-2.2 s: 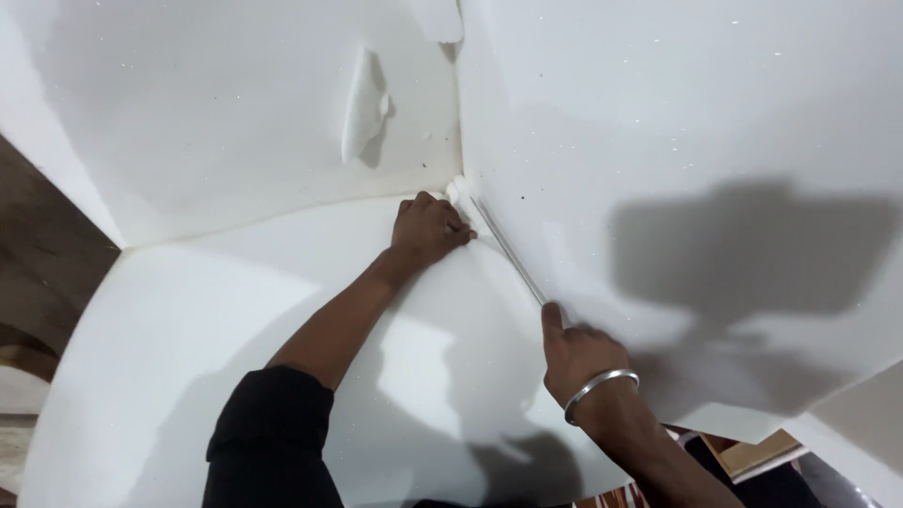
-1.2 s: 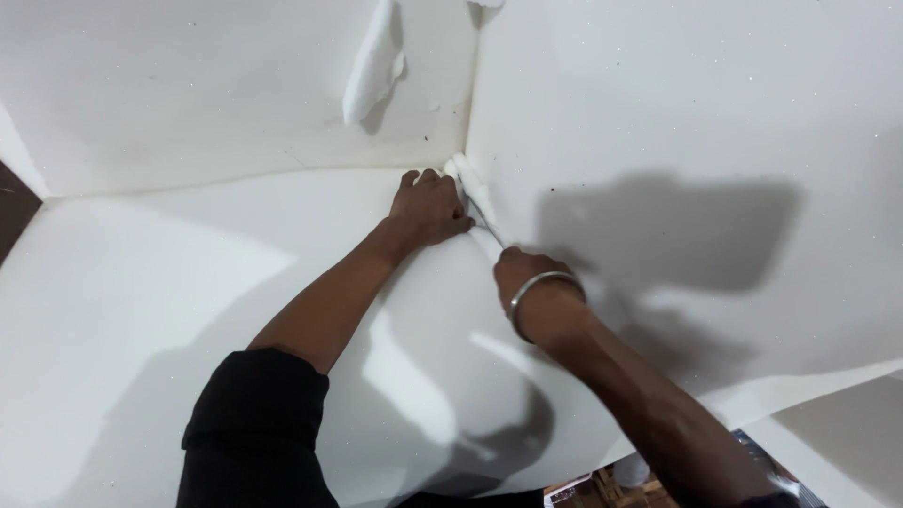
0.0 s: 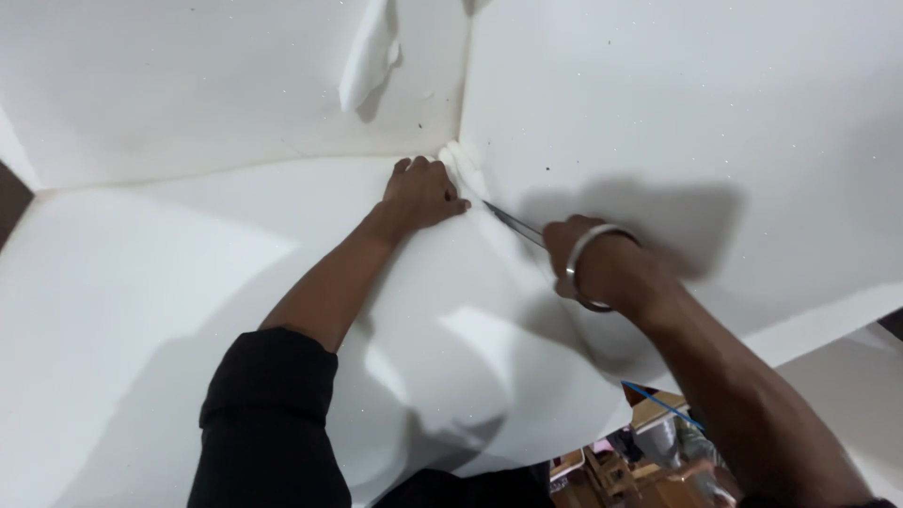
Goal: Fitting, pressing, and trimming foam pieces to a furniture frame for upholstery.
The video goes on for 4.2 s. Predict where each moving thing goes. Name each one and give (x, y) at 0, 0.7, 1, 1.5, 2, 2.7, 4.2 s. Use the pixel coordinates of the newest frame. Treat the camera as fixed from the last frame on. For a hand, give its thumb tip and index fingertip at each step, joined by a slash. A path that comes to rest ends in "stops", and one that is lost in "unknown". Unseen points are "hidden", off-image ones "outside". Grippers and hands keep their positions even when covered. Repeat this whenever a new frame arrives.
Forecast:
long metal hacksaw blade: (516, 224) (721, 303) (810, 338) (825, 324) (813, 335) (788, 330) (805, 327)
large rectangular white foam sheet: (684, 169) (684, 169) (671, 214) (687, 208) (676, 213) (651, 196) (661, 196)
bunch of white foam scraps: (365, 56) (365, 56) (365, 56) (365, 56) (365, 56) (365, 56) (434, 52)
left hand: (466, 212)/(448, 211) (484, 217)/(470, 192) (460, 195)/(454, 197) (451, 216)/(470, 215) (466, 200)/(468, 199) (456, 191)/(455, 182) (425, 46)/(425, 17)
right hand: (582, 280)/(582, 267) (798, 343)/(787, 337) (782, 348)/(773, 347) (794, 323)/(774, 337) (785, 336)/(769, 323) (749, 346)/(753, 330) (759, 339)/(754, 326)

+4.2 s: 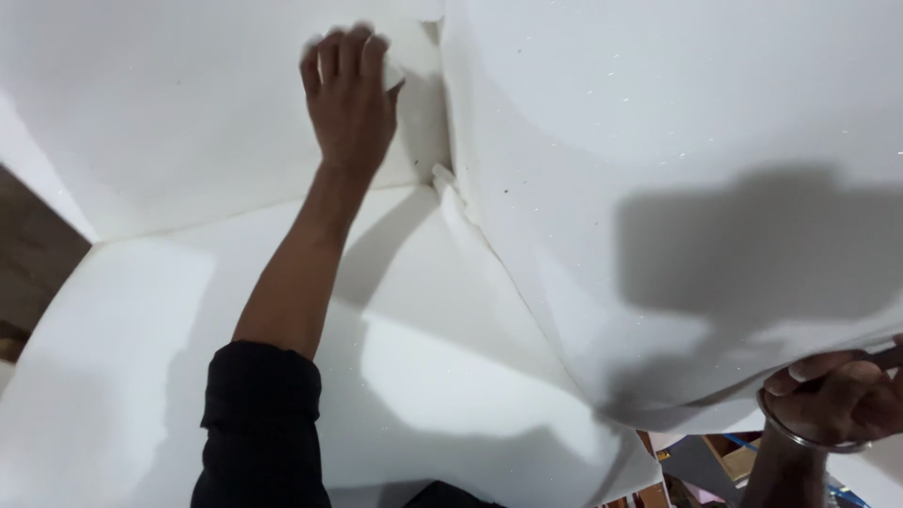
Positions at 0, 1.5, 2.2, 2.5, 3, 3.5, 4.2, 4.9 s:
long metal hacksaw blade: (880, 360) hidden (447, 220) (438, 206) (447, 201) (442, 202) (445, 204) (466, 226)
large rectangular white foam sheet: (677, 198) (683, 165) stops
bunch of white foam scraps: (391, 73) (347, 99) stops
left hand: (386, 68)/(377, 41) (427, 198)/(448, 188) (431, 205)/(444, 202) stops

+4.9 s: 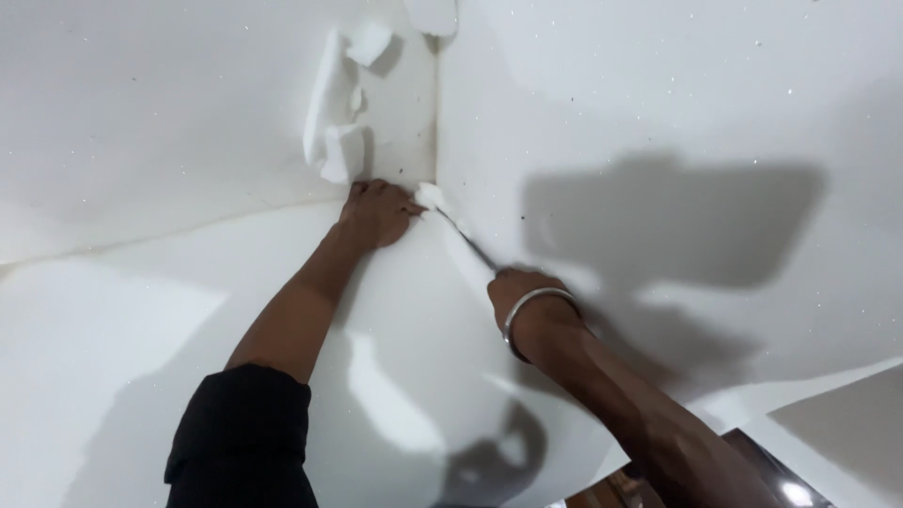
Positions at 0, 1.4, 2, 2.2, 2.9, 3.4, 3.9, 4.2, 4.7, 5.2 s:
long metal hacksaw blade: (471, 244) (837, 361) (819, 352) (820, 354) (821, 351) (822, 357) (817, 353) (822, 351) (814, 359) (814, 357)
large rectangular white foam sheet: (677, 198) (679, 226) (671, 228) (669, 225) (672, 226) (672, 230) (668, 225) (674, 220) (672, 226) (671, 230)
bunch of white foam scraps: (336, 104) (336, 104) (336, 104) (336, 104) (336, 104) (336, 104) (336, 104) (336, 104) (343, 83) (313, 96)
left hand: (408, 216)/(421, 215) (471, 243)/(451, 228) (437, 229)/(429, 224) (456, 236)/(447, 220) (451, 232)/(443, 227) (452, 223)/(439, 203) (431, 190)/(423, 178) (396, 140)/(387, 112) (398, 105)/(388, 98) (441, 211)/(427, 197)
right hand: (520, 315)/(512, 307) (758, 390)/(770, 363) (773, 372)/(750, 355) (776, 370)/(760, 347) (770, 361)/(779, 341) (780, 374)/(777, 345) (771, 369)/(773, 345) (776, 363)/(772, 345) (780, 365)/(775, 343) (774, 362)/(772, 351)

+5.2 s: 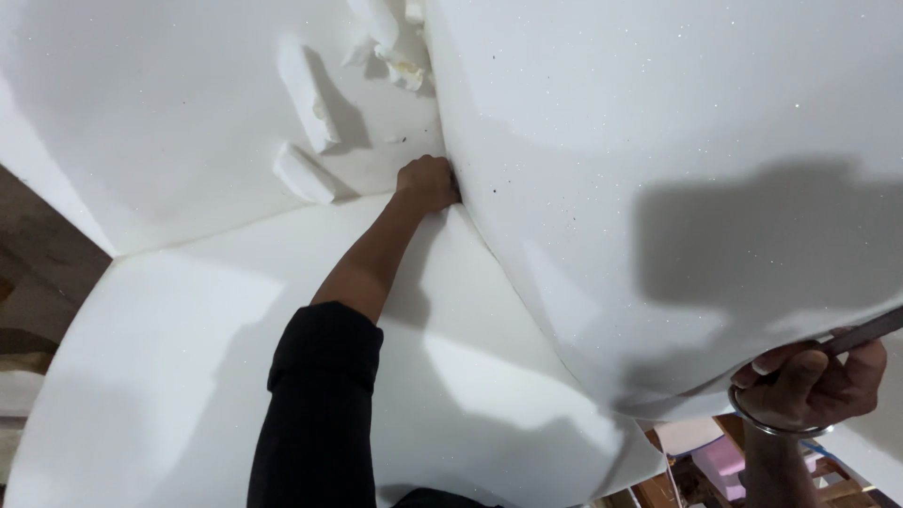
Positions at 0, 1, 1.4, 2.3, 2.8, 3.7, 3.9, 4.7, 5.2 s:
long metal hacksaw blade: (868, 333) (858, 334) (860, 329) (866, 316) (879, 309) (446, 240) (403, 191) (638, 164) (896, 341)
left hand: (458, 199)/(447, 187) (427, 182)/(418, 175) (457, 205)/(453, 201) (470, 227)/(468, 227) (472, 232)/(471, 233) (469, 263)/(474, 237) (467, 263)/(477, 242) (462, 218)/(461, 204) (491, 265)/(476, 263)
right hand: (815, 342)/(809, 326) (810, 345)/(794, 331) (811, 342)/(818, 319) (811, 340)/(817, 320) (814, 335)/(820, 322) (551, 387)/(541, 362) (472, 310)/(472, 269) (600, 344)/(590, 308) (812, 366)/(811, 356)

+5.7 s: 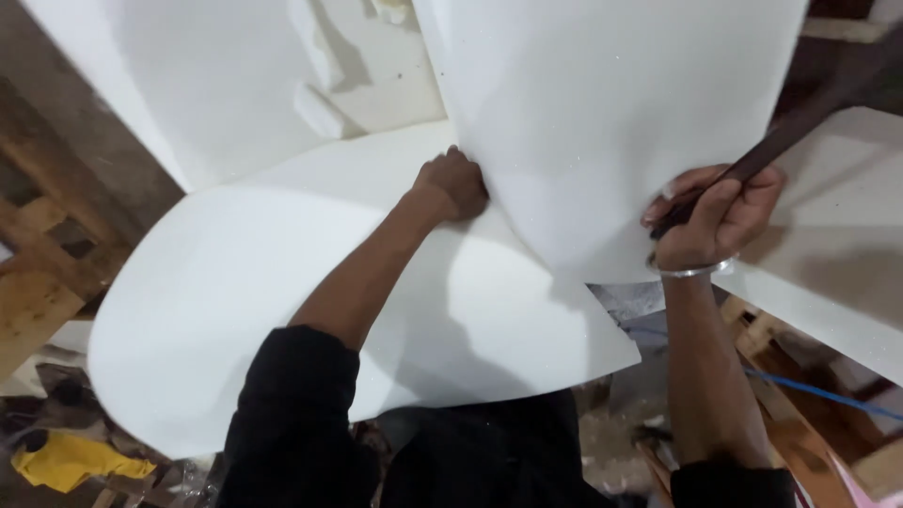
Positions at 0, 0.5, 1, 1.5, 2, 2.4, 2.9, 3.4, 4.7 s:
long metal hacksaw blade: (797, 124) (364, 34) stops
large rectangular white foam sheet: (607, 127) (591, 102) stops
bunch of white foam scraps: (325, 54) (325, 54) (325, 54) (325, 54) (325, 54) (325, 54) (325, 54) (325, 54) outside
left hand: (475, 199)/(467, 200) (481, 236)/(486, 213) (478, 234)/(495, 225) (461, 179)/(466, 162) (512, 241)/(490, 196) (531, 306)/(521, 257) (534, 321)/(538, 288) (333, 19)/(278, 62) outside
right hand: (726, 182)/(721, 180) (518, 263)/(520, 232) (460, 280)/(487, 243) (428, 251)/(459, 188) (503, 317)/(519, 266) (529, 339)/(546, 290) (550, 347)/(559, 306) (524, 355)/(536, 313) (519, 343)/(526, 299)

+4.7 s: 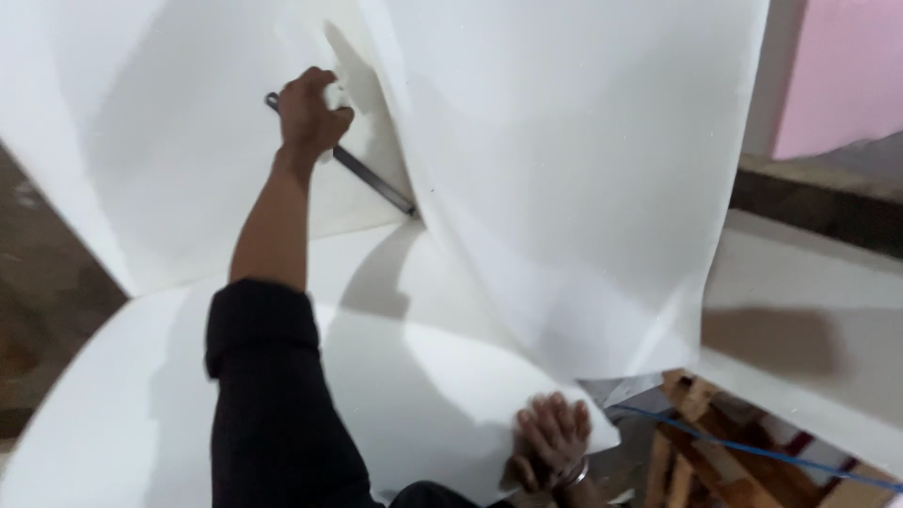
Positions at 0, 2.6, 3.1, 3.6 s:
bunch of white foam scraps: (334, 93) outside hidden hidden
left hand: (342, 113)/(336, 90) outside unknown

